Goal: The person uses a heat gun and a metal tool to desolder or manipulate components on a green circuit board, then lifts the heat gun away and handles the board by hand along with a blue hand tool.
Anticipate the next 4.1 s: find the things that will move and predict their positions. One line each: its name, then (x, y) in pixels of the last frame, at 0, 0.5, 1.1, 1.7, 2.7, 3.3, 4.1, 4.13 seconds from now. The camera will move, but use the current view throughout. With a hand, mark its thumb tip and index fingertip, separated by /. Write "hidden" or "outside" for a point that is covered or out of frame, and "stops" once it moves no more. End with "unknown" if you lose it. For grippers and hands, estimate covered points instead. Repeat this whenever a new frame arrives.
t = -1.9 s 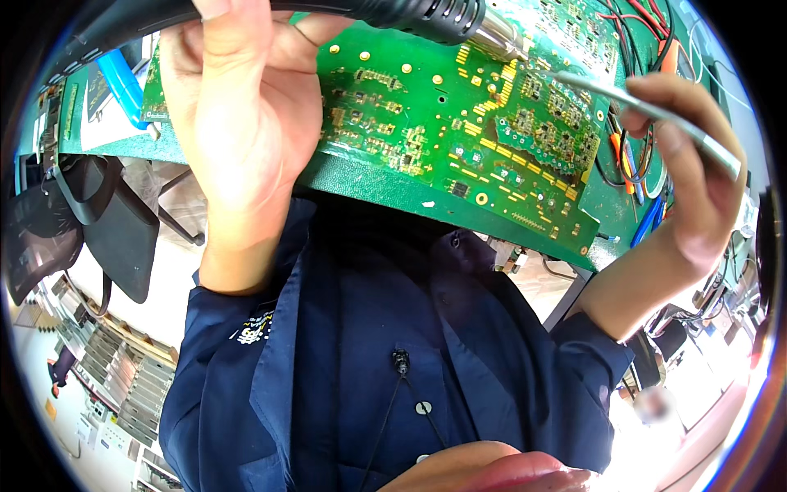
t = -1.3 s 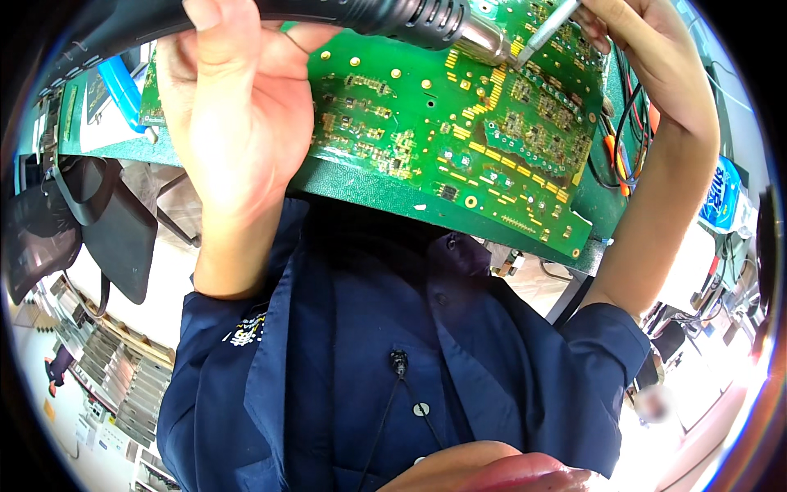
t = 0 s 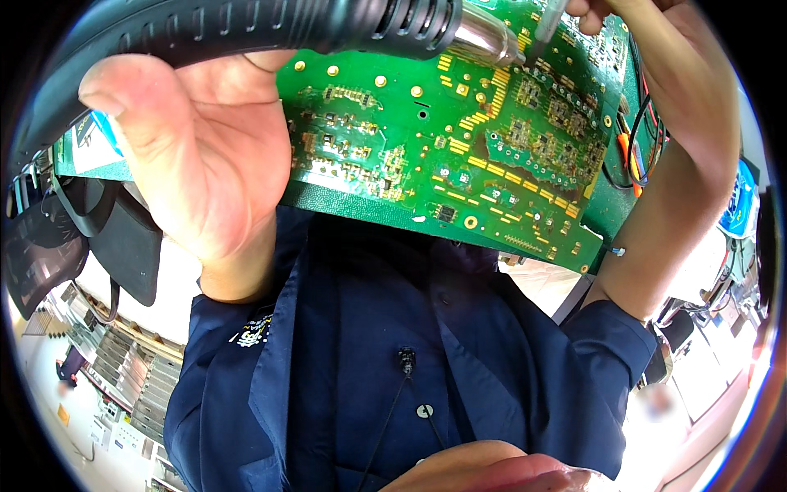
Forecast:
left hand: (94, 117)/outside (96, 116)/outside (102, 118)/(162, 7) (109, 117)/(135, 37) (105, 114)/(134, 18) (103, 118)/(139, 10) (101, 120)/(146, 2) (100, 121)/(147, 1)

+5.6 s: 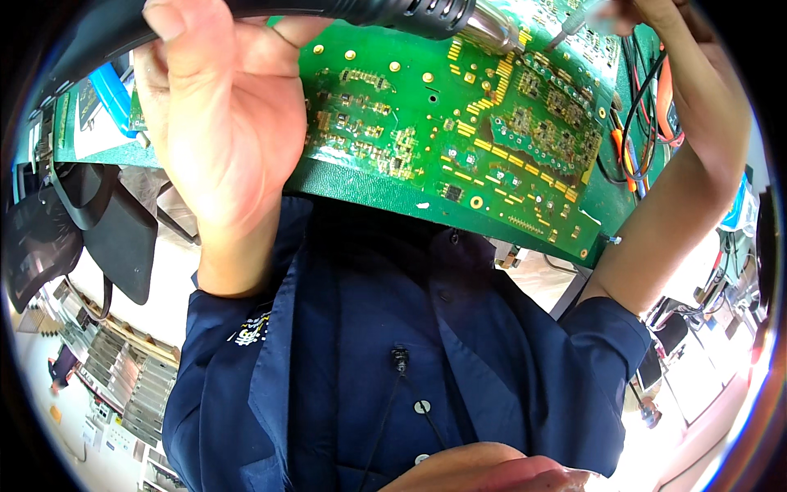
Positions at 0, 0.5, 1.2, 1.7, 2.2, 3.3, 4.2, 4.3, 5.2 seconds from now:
black heat gun: (264, 5) (266, 6) (282, 1) (287, 2) (268, 6) hidden (255, 3) outside outside
silver metal craft knife: (590, 10) (653, 53) (658, 71) (644, 89) (647, 156) (592, 174) (620, 171) (648, 160) (544, 170)

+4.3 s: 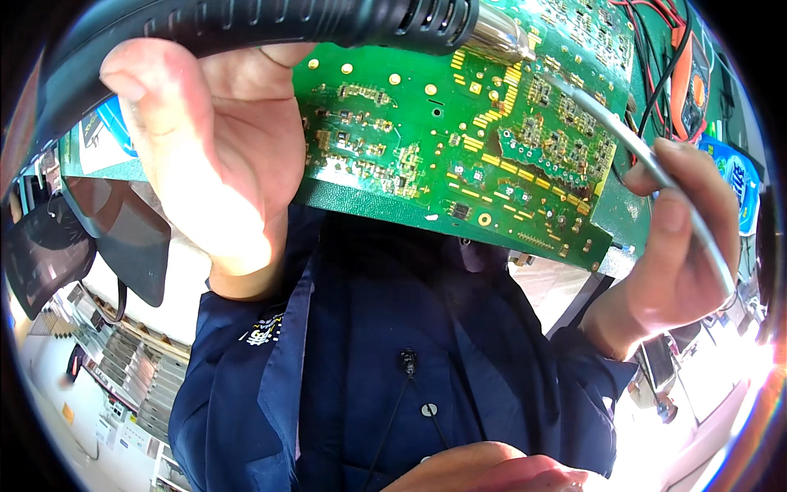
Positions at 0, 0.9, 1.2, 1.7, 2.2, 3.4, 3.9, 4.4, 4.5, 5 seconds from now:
black heat gun: (252, 21) outside (252, 7) (245, 5) (235, 4) (213, 7) (205, 6) (211, 7) (206, 9) (203, 10)
silver metal craft knife: (652, 162) (546, 176) (514, 159) (493, 143) (484, 131) (456, 121) (456, 123) (449, 119) (455, 124) (551, 174)
left hand: (107, 105)/outside (136, 112)/outside (119, 110)/outside unknown
right hand: (663, 183)/(664, 130) (541, 188)/(540, 146) (493, 186)/(500, 136) (472, 182)/(471, 131) (466, 187)/(463, 128) (446, 169)/(437, 118) (440, 161)/(435, 131) (442, 169)/(435, 134) (445, 178)/(436, 146) (535, 225)/(540, 168)

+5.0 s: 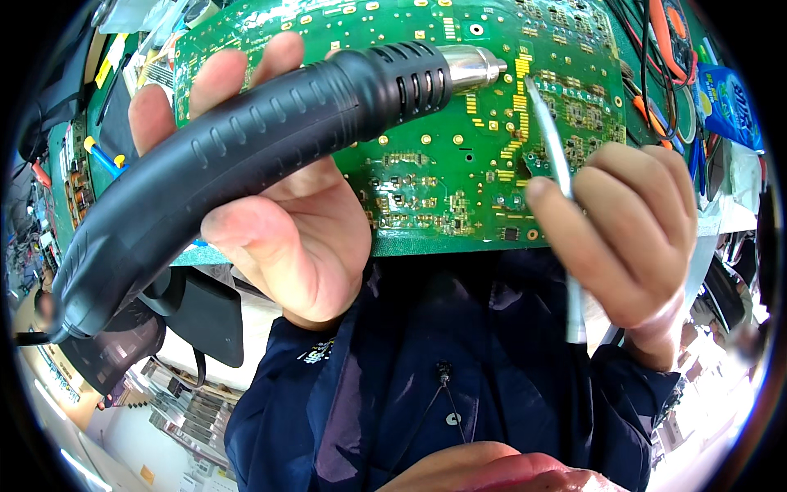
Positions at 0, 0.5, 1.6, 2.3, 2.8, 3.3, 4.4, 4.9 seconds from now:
black heat gun: (246, 141) (256, 134) (247, 140) (264, 134) (268, 127) (259, 124) hidden hidden
silver metal craft knife: (564, 184) (658, 123) (636, 126) (630, 172) (614, 182) (652, 73) (619, 39) (635, 63)
left hand: (168, 258)/(146, 97) (166, 266)/(144, 92) (164, 268)/(145, 114) (173, 276)/(151, 104) (169, 275)/(154, 96) (170, 262)/(153, 99) unknown
right hand: (564, 228)/(551, 187) (673, 123)/(653, 91) (651, 134)/(633, 98) (642, 177)/(636, 145) (604, 202)/(621, 163) (674, 69)/(646, 55) (656, 40)/(620, 24) (665, 62)/(624, 37)

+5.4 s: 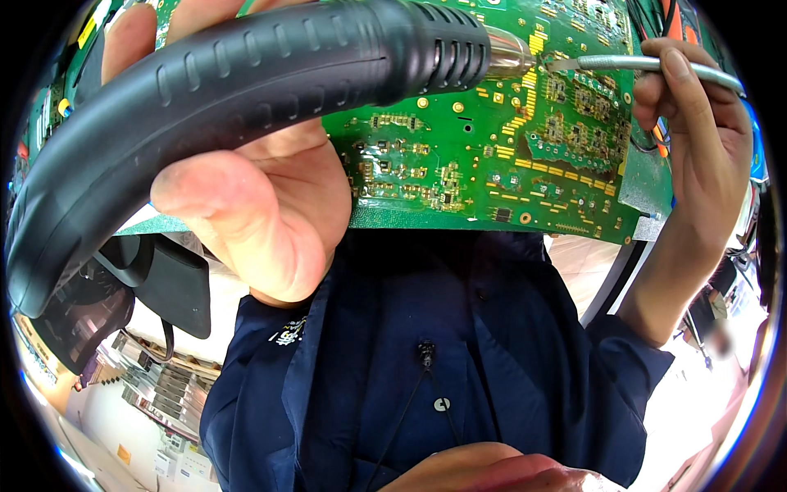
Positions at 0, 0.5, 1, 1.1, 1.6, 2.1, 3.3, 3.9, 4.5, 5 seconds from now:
black heat gun: (231, 80) (230, 83) (229, 86) (229, 85) (240, 78) (241, 75) (245, 81) (252, 75) (245, 86) (244, 85)
silver metal craft knife: (649, 64) (641, 69) (634, 153) (613, 172) (577, 174) (561, 165) (578, 15) (574, 20) (575, 185) (576, 188)
right hand: (676, 65)/(648, 42) (672, 76)/(636, 54) (645, 167)/(642, 119) (615, 189)/(615, 150) (570, 197)/(569, 162) (559, 178)/(560, 146) outside outside (558, 185)/(563, 158) (565, 190)/(574, 162)

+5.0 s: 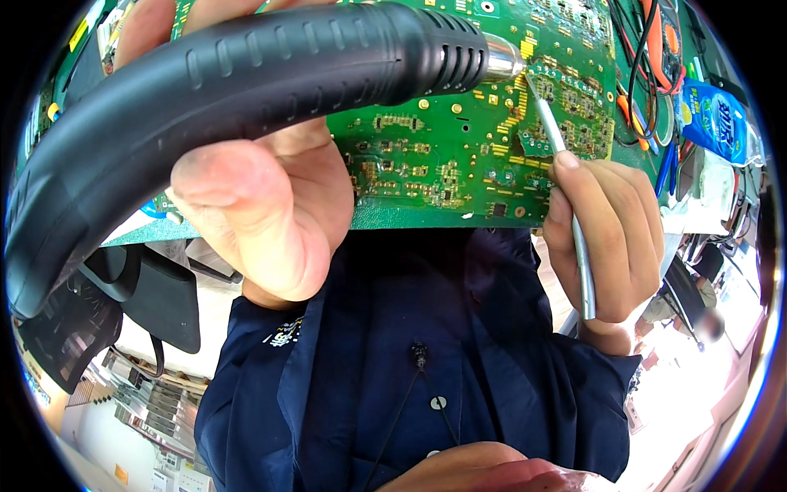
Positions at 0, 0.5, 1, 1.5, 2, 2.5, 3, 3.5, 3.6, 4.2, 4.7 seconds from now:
black heat gun: (236, 76) (234, 78) (234, 73) (234, 68) (237, 64) (230, 68) (233, 68) (236, 69) (234, 67) (307, 66) (356, 14)
silver metal craft knife: (568, 176) (559, 156) (558, 168) (590, 165) (587, 167) (656, 82) (637, 77) (672, 101) (686, 125) (663, 142) (668, 154)
left hand: (122, 231)/(127, 41) (119, 232)/(126, 43) (110, 212)/(128, 32) (118, 216)/(135, 28) (116, 213)/(140, 27) (121, 186)/(137, 23) unknown
right hand: (557, 180)/(565, 150) (546, 175)/(554, 137) (542, 185)/(553, 151) (566, 170)/(573, 142) (585, 174)/(580, 149) (671, 82)/(637, 57) (653, 71)/(616, 52) (692, 115)/(668, 70) (693, 128)/(682, 96) (670, 160)/(655, 120) (670, 162)/(661, 128)

